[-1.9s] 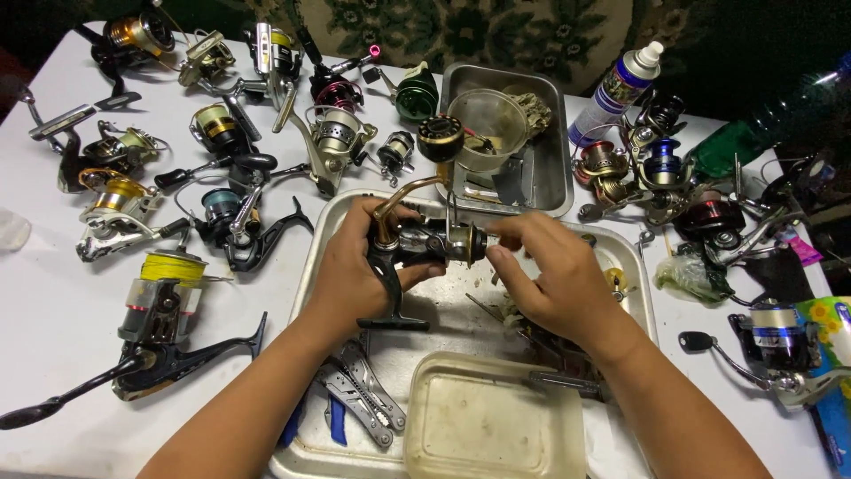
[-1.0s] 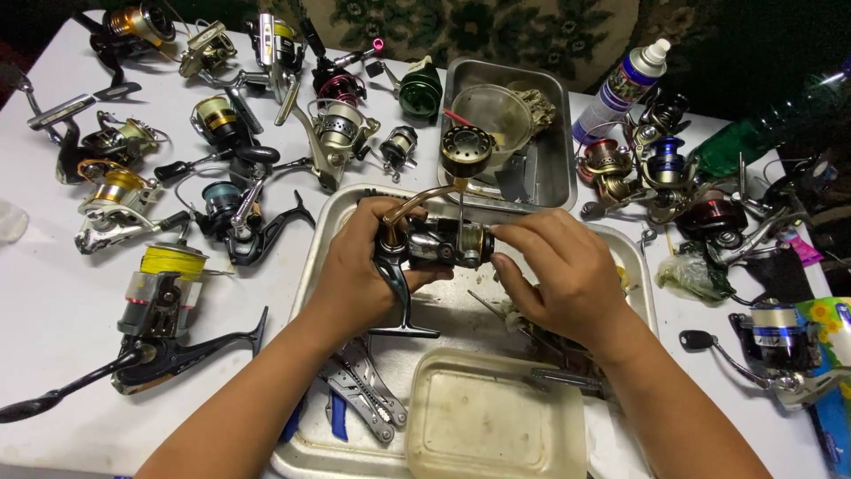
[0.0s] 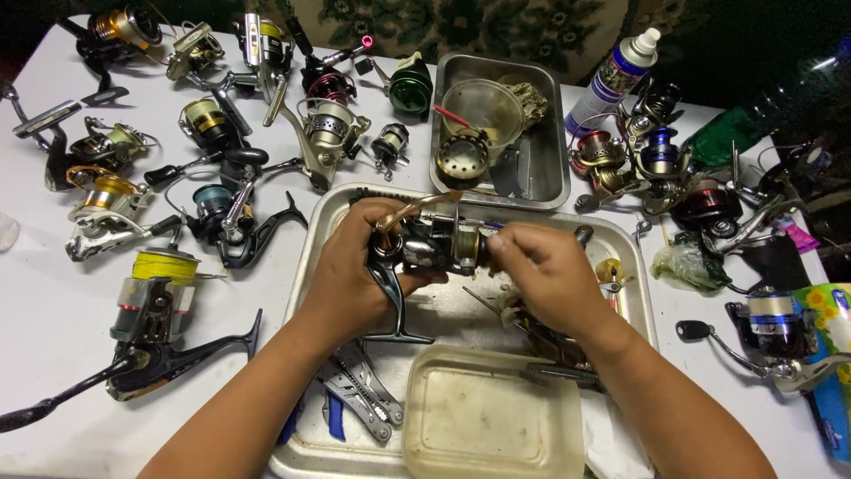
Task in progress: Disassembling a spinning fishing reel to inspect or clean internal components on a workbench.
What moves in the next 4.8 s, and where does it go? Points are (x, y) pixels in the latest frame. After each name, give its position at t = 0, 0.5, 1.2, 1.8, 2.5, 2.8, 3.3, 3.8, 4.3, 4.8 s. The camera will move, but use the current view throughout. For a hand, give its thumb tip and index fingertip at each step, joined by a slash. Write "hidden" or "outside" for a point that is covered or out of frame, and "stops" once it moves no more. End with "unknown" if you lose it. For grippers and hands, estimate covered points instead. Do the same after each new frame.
left hand: (440, 271)/(398, 225) (442, 270)/(403, 217) (439, 266)/(403, 214) (438, 260)/(396, 218) (446, 274)/(405, 221) (440, 264)/(404, 220) (432, 251)/(401, 226) (431, 247)/(400, 224) stops
right hand: (493, 239)/(486, 261) (487, 247)/(483, 238) (487, 247)/(483, 235) (482, 243)/(482, 238) (490, 234)/(489, 277) (491, 234)/(487, 274) (492, 230)/(487, 262) (485, 235)/(483, 247) (479, 242)/(474, 230) (483, 242)/(477, 225)

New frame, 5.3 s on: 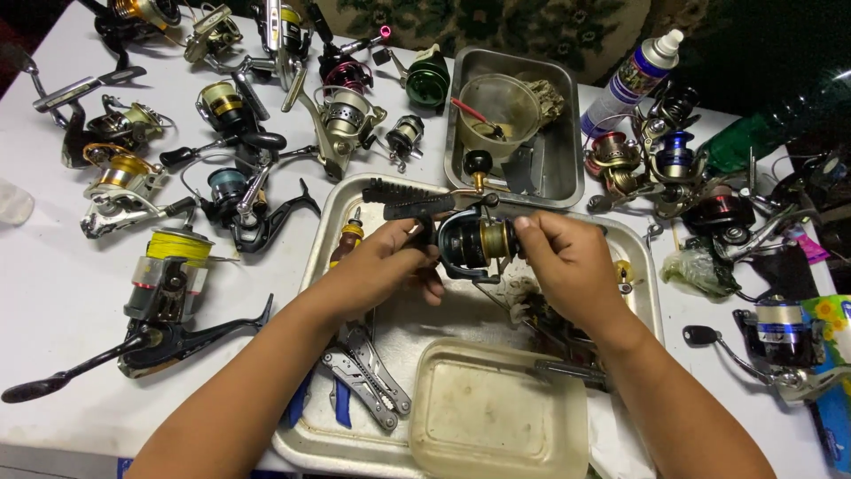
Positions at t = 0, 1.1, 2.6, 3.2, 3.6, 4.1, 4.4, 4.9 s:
black spinning reel with copper handle and round knob: (456, 238) (455, 236) (455, 237) (459, 221) (458, 223) stops
left hand: (437, 255)/(447, 243) (426, 231)/(446, 253) (434, 217)/(430, 268) (425, 249)/(424, 194) (427, 268)/(426, 187) (441, 267)/(442, 186) (441, 253)/(447, 177) (440, 257)/(446, 188)
right hand: (526, 221)/(529, 261) (522, 221)/(513, 202) (517, 219)/(512, 209) (526, 205)/(516, 211) (526, 204)/(516, 213) (529, 207)/(520, 215) (526, 210)/(516, 219) (530, 213)/(521, 210)

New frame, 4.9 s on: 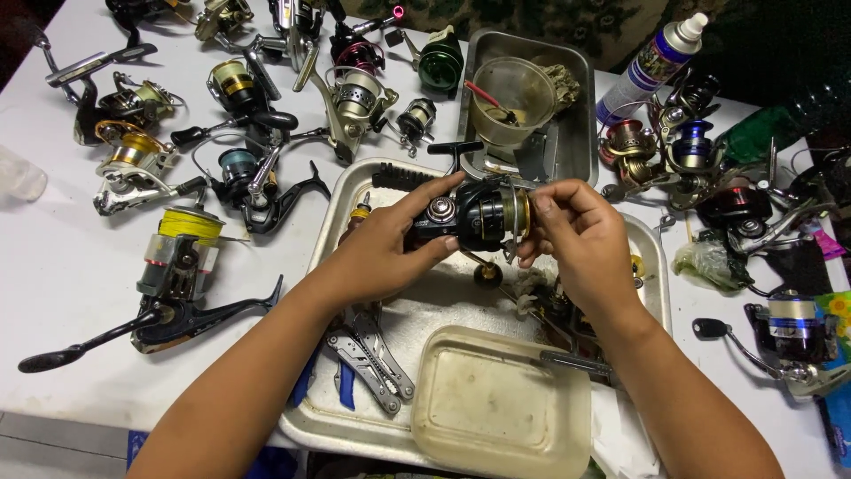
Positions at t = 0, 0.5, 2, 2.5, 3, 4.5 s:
black spinning reel with copper handle and round knob: (472, 214) (469, 203) (481, 226) (479, 223) (481, 228) (467, 240)
left hand: (452, 242)/(460, 173) (438, 227)/(444, 181) (459, 242)/(464, 191) (456, 237)/(461, 186) (458, 242)/(464, 192) (439, 256)/(446, 208)
right hand: (544, 201)/(534, 198) (534, 227)/(533, 182) (506, 295)/(525, 176) (503, 285)/(519, 186) (537, 265)/(526, 179) (511, 303)/(525, 189)

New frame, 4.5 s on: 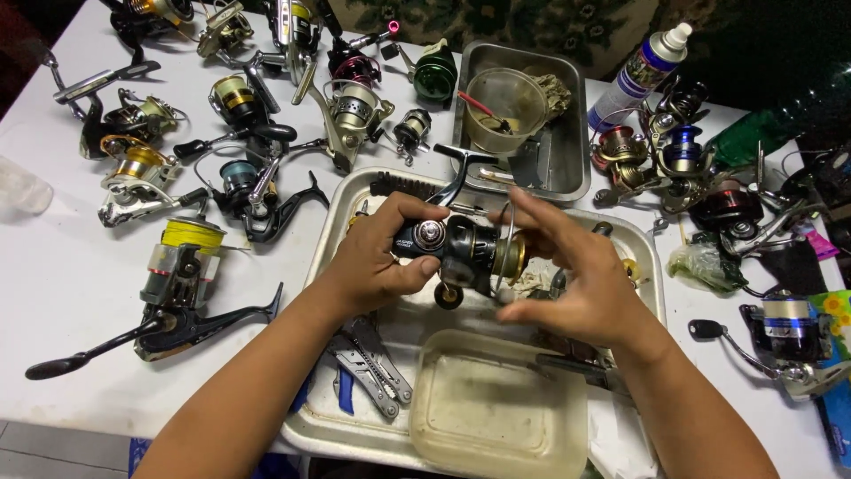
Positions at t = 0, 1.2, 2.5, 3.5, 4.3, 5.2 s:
black spinning reel with copper handle and round knob: (460, 247) (461, 225) (492, 231) (480, 223) (524, 230) hidden
left hand: (432, 263)/(439, 217) (431, 225)/(434, 191) (426, 235)/(431, 171) (452, 257)/(456, 210) (468, 259)/(499, 248) outside
right hand: (503, 308)/(513, 198) (497, 276)/(519, 184) (510, 267)/(493, 204) (509, 274)/(559, 146) (592, 204)/(566, 240) outside

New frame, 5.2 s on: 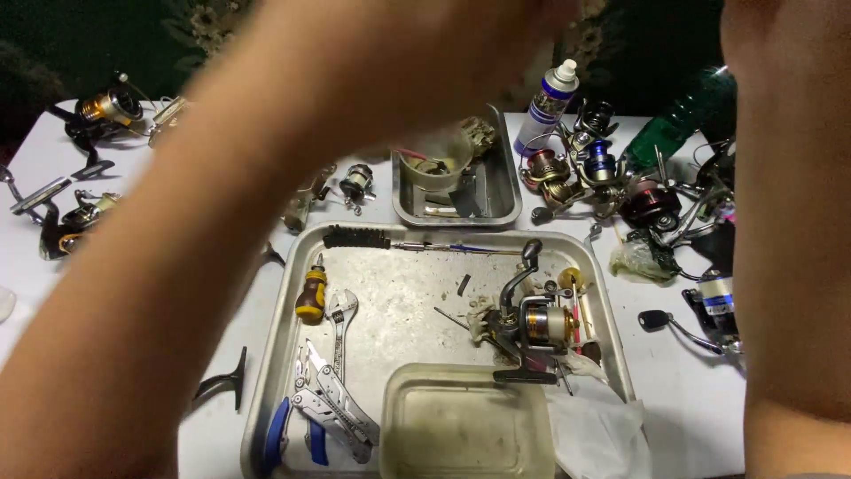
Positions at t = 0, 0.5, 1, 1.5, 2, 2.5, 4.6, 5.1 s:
black spinning reel with copper handle and round knob: hidden hidden hidden (568, 53) (288, 149) (145, 252) hidden hidden

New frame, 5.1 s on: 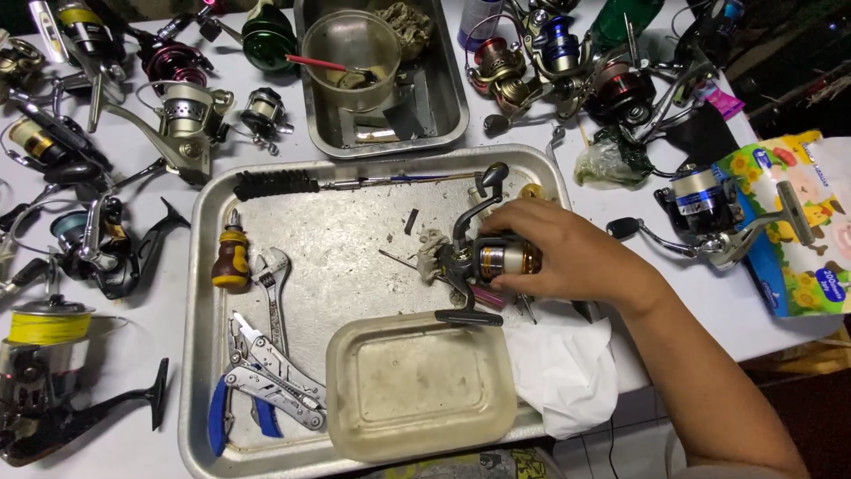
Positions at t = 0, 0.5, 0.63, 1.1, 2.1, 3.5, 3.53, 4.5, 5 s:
grey spinning reel with orange-gold spool and white line: (475, 261) (479, 248) (475, 228) (407, 201) (356, 179) (364, 191) (366, 191) (367, 184) (364, 184)
right hand: (490, 283)/(482, 230) (496, 268)/(485, 216) (493, 254)/(490, 192) (425, 232)/(396, 151) (416, 159)/(421, 153) (417, 155)/(446, 183) (421, 151)/(451, 188) (422, 159)/(414, 142) (440, 149)/(449, 196)

